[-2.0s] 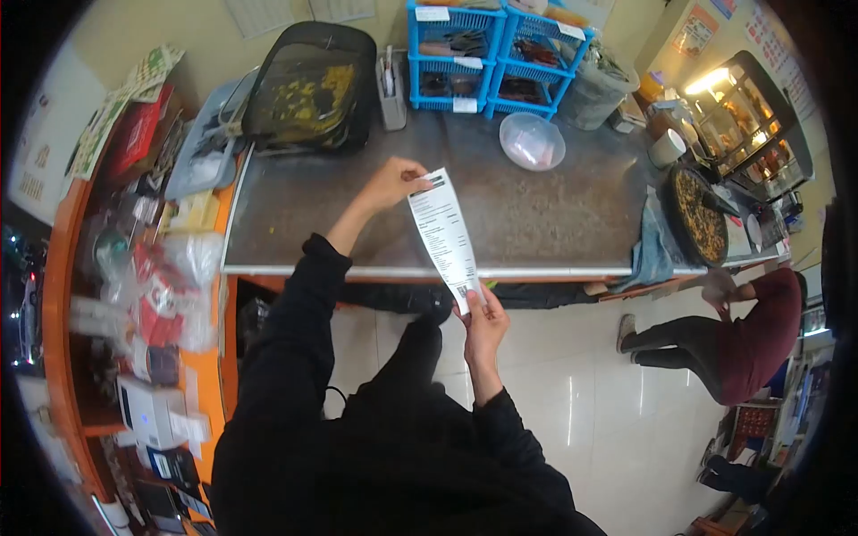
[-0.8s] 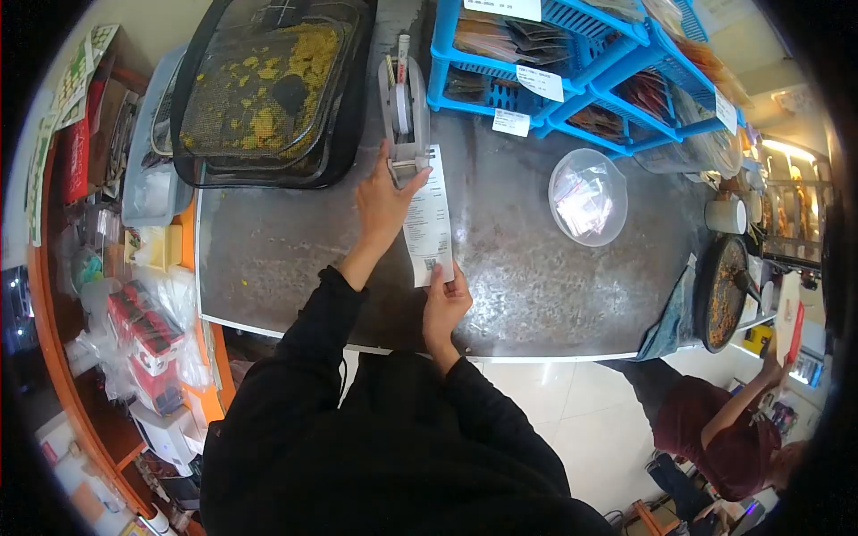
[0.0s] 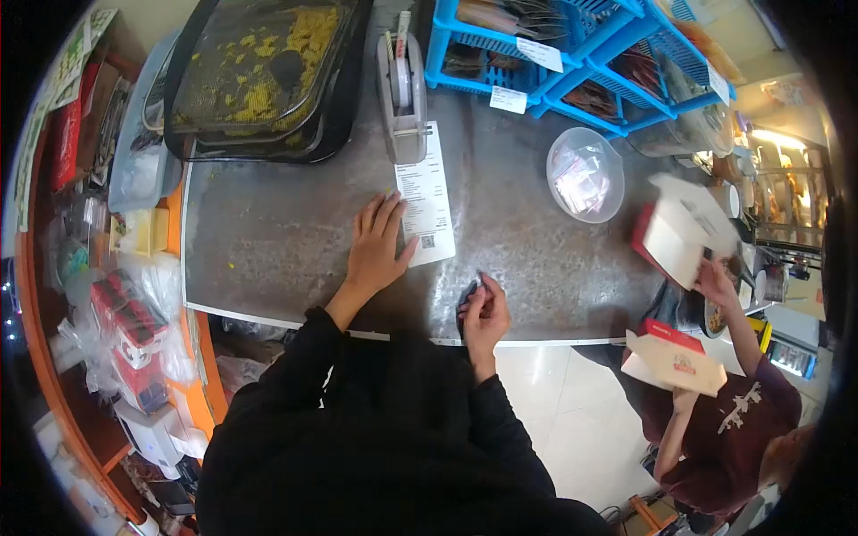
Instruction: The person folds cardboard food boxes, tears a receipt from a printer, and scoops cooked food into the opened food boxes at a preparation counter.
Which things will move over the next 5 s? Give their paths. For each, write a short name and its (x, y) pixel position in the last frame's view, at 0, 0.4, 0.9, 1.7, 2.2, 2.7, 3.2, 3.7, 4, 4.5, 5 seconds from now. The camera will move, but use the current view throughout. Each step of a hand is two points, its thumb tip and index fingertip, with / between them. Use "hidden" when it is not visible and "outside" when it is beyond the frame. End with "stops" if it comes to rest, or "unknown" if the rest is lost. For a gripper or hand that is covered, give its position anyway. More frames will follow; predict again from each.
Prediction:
red and white food box: (673, 359) (673, 359) (673, 359) (673, 359) (685, 320) (678, 321) (683, 434) (702, 450) (686, 396) (641, 291) (640, 297)
red and white food box: (681, 233) (681, 233) (681, 233) (681, 233) (681, 233) (681, 233) (677, 246) (696, 435) (684, 263) (659, 227) (653, 233)
left hand: (413, 240)/(402, 202) (412, 239)/(402, 208) (417, 242)/(412, 225) (684, 226)/(675, 226) (694, 266)/(663, 269) (629, 260)/(624, 257) (646, 221)/(646, 204) (686, 423)/(705, 407) (647, 264)/(652, 232) (644, 234)/(626, 200) (496, 274)/(489, 246)
right hand: (479, 289)/(482, 276) (478, 290)/(481, 278) (478, 294)/(484, 283) (672, 341)/(683, 339) (667, 313)/(670, 307) (671, 317)/(671, 310) (669, 414)/(675, 402) (687, 420)/(695, 408) (681, 381)/(684, 361) (662, 297)/(662, 293) (779, 261)/(782, 251)

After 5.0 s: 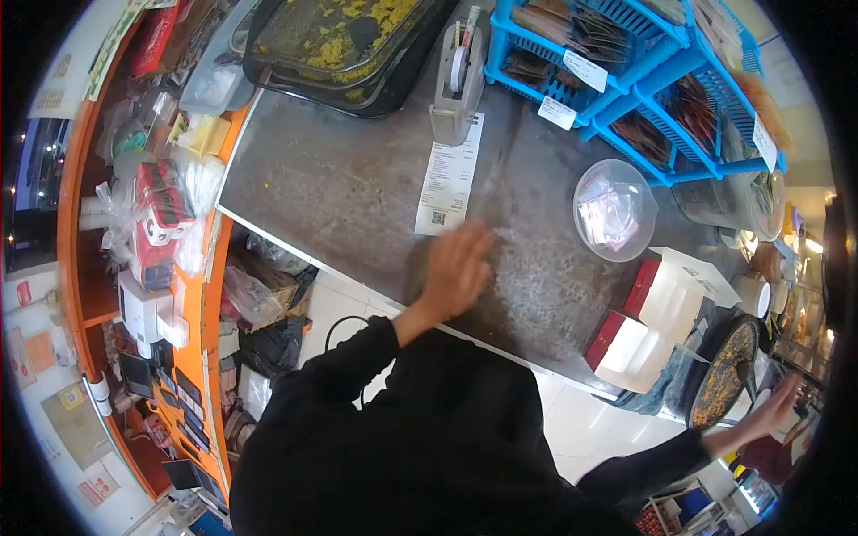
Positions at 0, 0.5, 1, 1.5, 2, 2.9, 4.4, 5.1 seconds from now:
green sauce packet: hidden hidden hidden (771, 204) (786, 256) (655, 300) hidden hidden
black mesh food cover: (346, 47) (346, 47) (346, 47) (346, 47) (346, 47) (346, 47) (346, 47) outside
left hand: (489, 269)/(490, 239) (454, 230)/(445, 202) (455, 232)/(447, 203) (454, 232)/(446, 203) (454, 233)/(447, 204) (458, 233)/(450, 203) (296, 97)/(306, 104) unknown
right hand: (784, 376)/(791, 368) (761, 200)/(764, 186) (758, 195)/(762, 195) (768, 195)/(770, 190) (793, 258)/(799, 227) (629, 380)/(637, 367) (359, 129)/(373, 100) (351, 56)/(360, 47)

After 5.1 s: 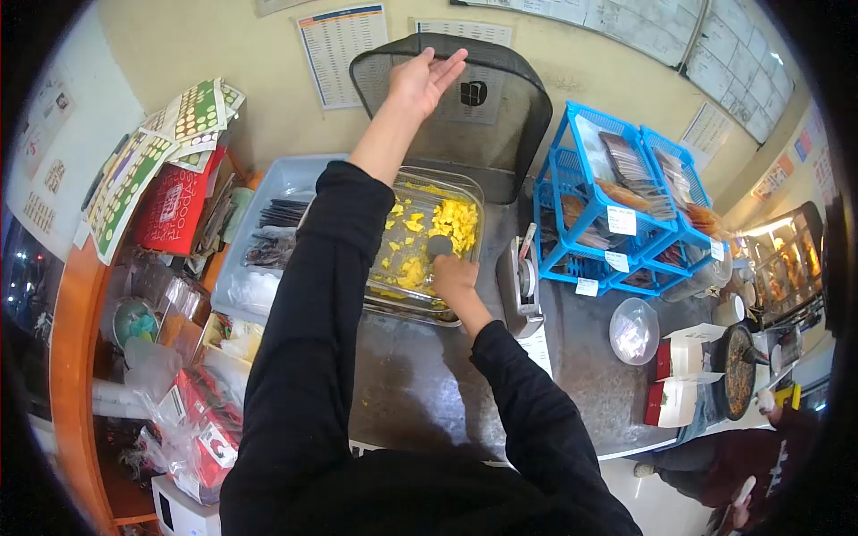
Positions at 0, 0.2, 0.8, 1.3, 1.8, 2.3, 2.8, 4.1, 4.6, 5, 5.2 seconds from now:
gray measuring scoop: (440, 248) (439, 239) (413, 272) (444, 245) (430, 274) (431, 262) (456, 236) hidden hidden (621, 432) (511, 320)
left hand: (427, 48)/(438, 55) (406, 89)/(419, 90) (384, 278)/(381, 286) (383, 276)/(380, 284) (384, 273)/(378, 279) (394, 269)/(387, 275) (393, 281)/(387, 286) (508, 404)/(505, 403) (507, 400)/(506, 401) (479, 391)/(485, 396) (418, 336)/(419, 334)
right hand: (441, 278)/(443, 267) (447, 261)/(450, 250) (462, 272)/(439, 263) (480, 256)/(461, 247) (468, 283)/(453, 277) (469, 250)/(460, 250) (499, 241)/(487, 236) (674, 438)/(679, 431) (676, 441)/(681, 433) (621, 466)/(622, 455) (552, 344)/(544, 336)

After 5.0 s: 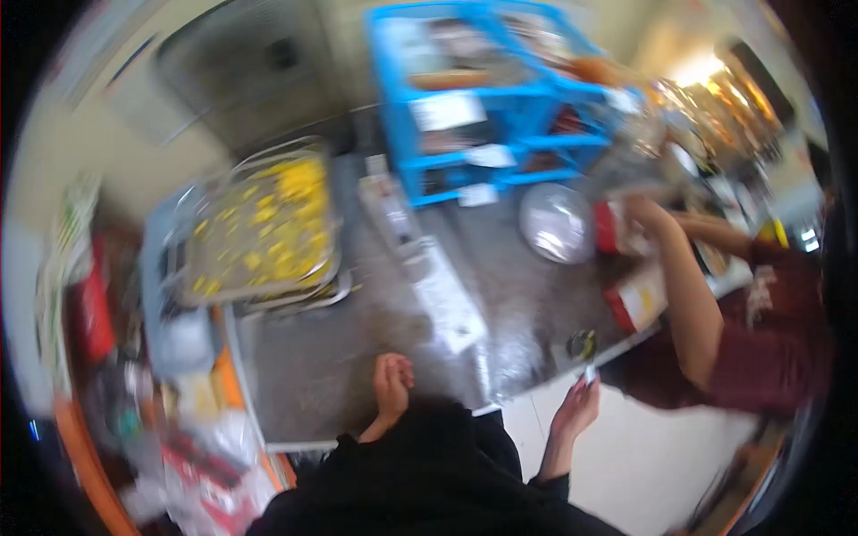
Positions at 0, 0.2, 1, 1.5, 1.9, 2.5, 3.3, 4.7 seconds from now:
gray measuring scoop: (581, 346) (367, 282) (224, 256) (281, 187) (286, 249) (286, 259) (274, 263) (275, 263)
left hand: (389, 358)/(401, 360) (294, 332)/(299, 328) (264, 282)/(253, 287) (269, 282)/(261, 288) (268, 282)/(260, 288) (264, 279)/(261, 286) stops
right hand: (596, 383)/(594, 369) (421, 293)/(414, 284) (259, 246)/(246, 251) (314, 206)/(300, 202) (311, 242)/(306, 241) (306, 228)/(307, 236) (304, 250)/(297, 251) (298, 237)/(298, 245)

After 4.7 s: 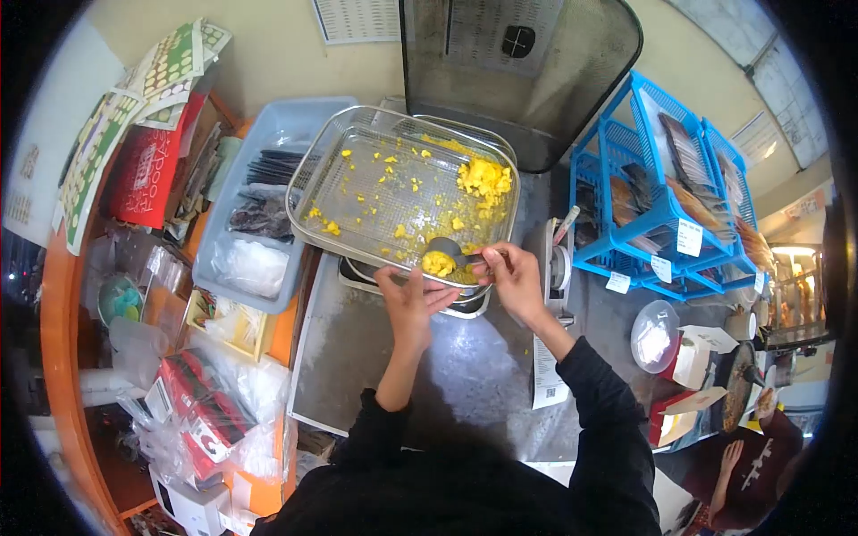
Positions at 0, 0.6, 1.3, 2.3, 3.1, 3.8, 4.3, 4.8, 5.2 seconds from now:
metal mesh tray of scrambled egg: (402, 196) (410, 197) (409, 196) (409, 196) (403, 196) (404, 198) (415, 212) stops
gray measuring scoop: (442, 256) (465, 238) (702, 372) (693, 363) (404, 211) (483, 219) (469, 219) stops
left hand: (417, 267)/(404, 268) (424, 286)/(415, 274) (495, 370)/(493, 365) (492, 371)/(494, 371) (407, 270)/(403, 273) (416, 262)/(401, 263) (404, 148)/(382, 146) unknown
right hand: (487, 247)/(477, 253) (551, 242)/(534, 240) (722, 372)/(718, 373) (725, 364)/(713, 362) (455, 249)/(435, 241) (527, 257)/(504, 246) (603, 341)/(609, 324) unknown

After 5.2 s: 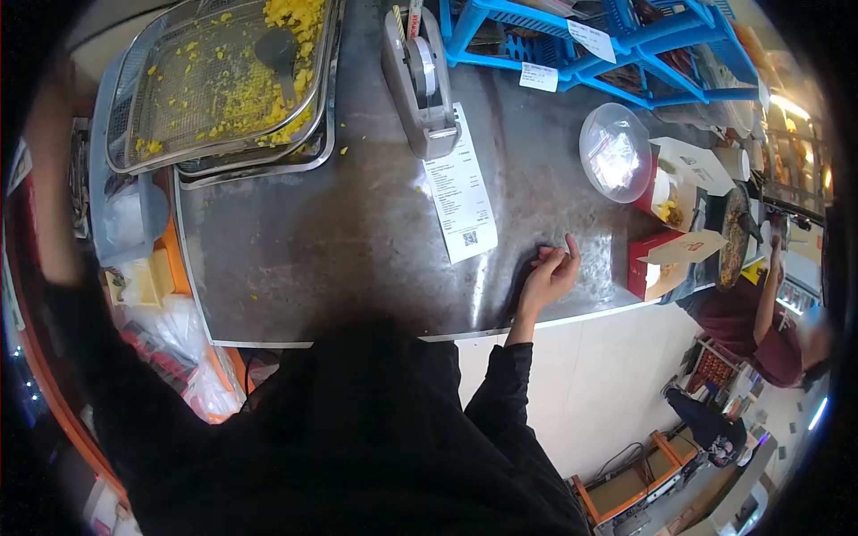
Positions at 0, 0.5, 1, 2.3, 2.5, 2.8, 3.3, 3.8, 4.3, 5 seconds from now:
black mesh food cover: hidden (223, 103) (230, 103) (248, 76) stops
right hand: (561, 248)/(568, 235) (558, 248)/(562, 234) (557, 247)/(559, 233) (544, 246)/(545, 232) (544, 245)/(545, 232) (545, 245)/(545, 231) (544, 244)/(545, 231) (541, 246)/(540, 233) (569, 251)/(572, 240) (618, 255)/(629, 241)

